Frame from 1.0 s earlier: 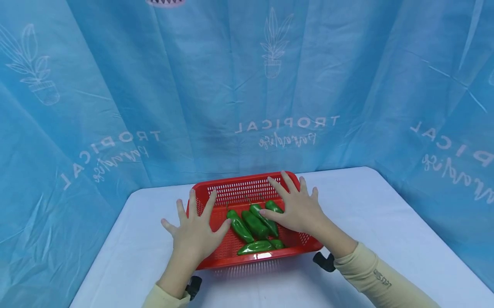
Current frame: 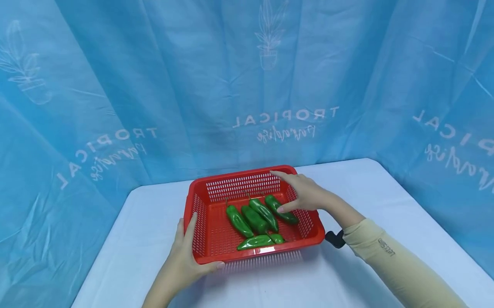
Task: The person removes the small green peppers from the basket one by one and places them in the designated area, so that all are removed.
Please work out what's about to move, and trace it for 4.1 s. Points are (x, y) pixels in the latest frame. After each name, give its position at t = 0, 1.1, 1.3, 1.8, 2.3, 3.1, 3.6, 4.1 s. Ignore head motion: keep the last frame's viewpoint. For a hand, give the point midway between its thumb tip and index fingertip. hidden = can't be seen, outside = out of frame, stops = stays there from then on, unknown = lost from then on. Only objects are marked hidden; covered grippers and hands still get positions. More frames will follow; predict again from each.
green pepper: (279, 210) (279, 210) (279, 210) (280, 211) (277, 200) (320, 178) (339, 188) (342, 197)
right hand: (275, 191) (274, 209) (276, 211) (272, 213) (268, 202) (310, 177) (332, 186) (335, 196)

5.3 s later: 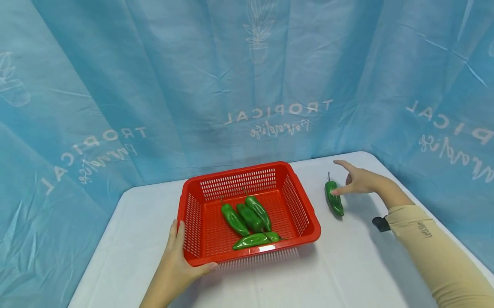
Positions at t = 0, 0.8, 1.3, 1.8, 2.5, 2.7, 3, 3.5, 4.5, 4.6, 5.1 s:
green pepper: (259, 211) (259, 211) (259, 211) (259, 211) (258, 210) (259, 209) (259, 209) (262, 209) (260, 191) (262, 189) (288, 179)
right hand: (334, 178) (272, 167) (253, 189) (253, 205) (254, 214) (254, 214) (255, 214) (258, 215) (257, 192) (259, 188) (285, 178)

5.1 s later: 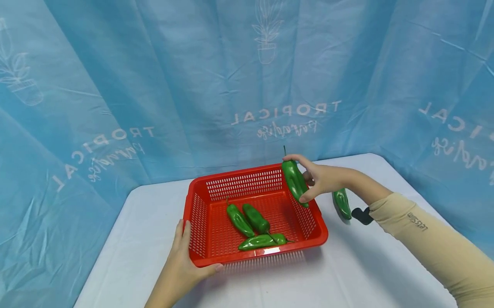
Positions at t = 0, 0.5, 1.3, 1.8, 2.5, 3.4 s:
green pepper: (295, 181) (341, 178) (361, 199) (362, 200) (364, 201) hidden
right hand: (292, 180) (338, 176) (357, 195) (356, 196) (338, 168) (262, 180)

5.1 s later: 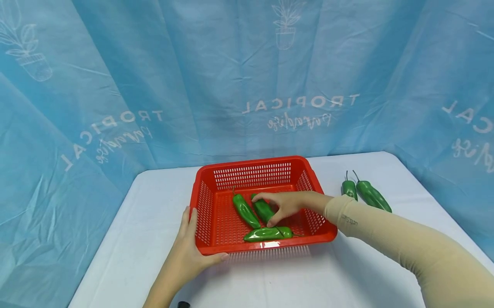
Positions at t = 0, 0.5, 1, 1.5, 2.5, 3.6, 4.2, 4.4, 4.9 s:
green pepper: (264, 210) (267, 209) (269, 195) (286, 175) (333, 169) (330, 193) stops
right hand: (260, 215) (263, 212) (266, 200) (284, 179) (330, 172) (325, 197) (326, 197) (330, 191) (314, 164)

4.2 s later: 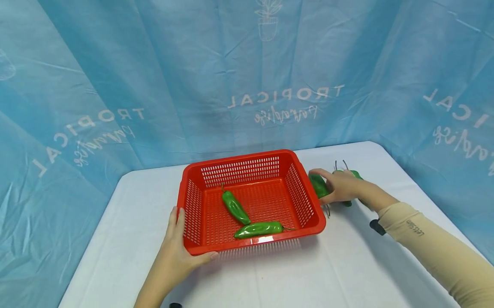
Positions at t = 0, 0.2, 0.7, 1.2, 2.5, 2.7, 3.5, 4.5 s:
green pepper: (235, 208) (235, 208) (235, 208) (235, 208) (235, 208) (233, 208) (232, 208) (270, 174)
right hand: (315, 189) (318, 183) (302, 157) (259, 163) (225, 207) (225, 211) (225, 210) (259, 174)

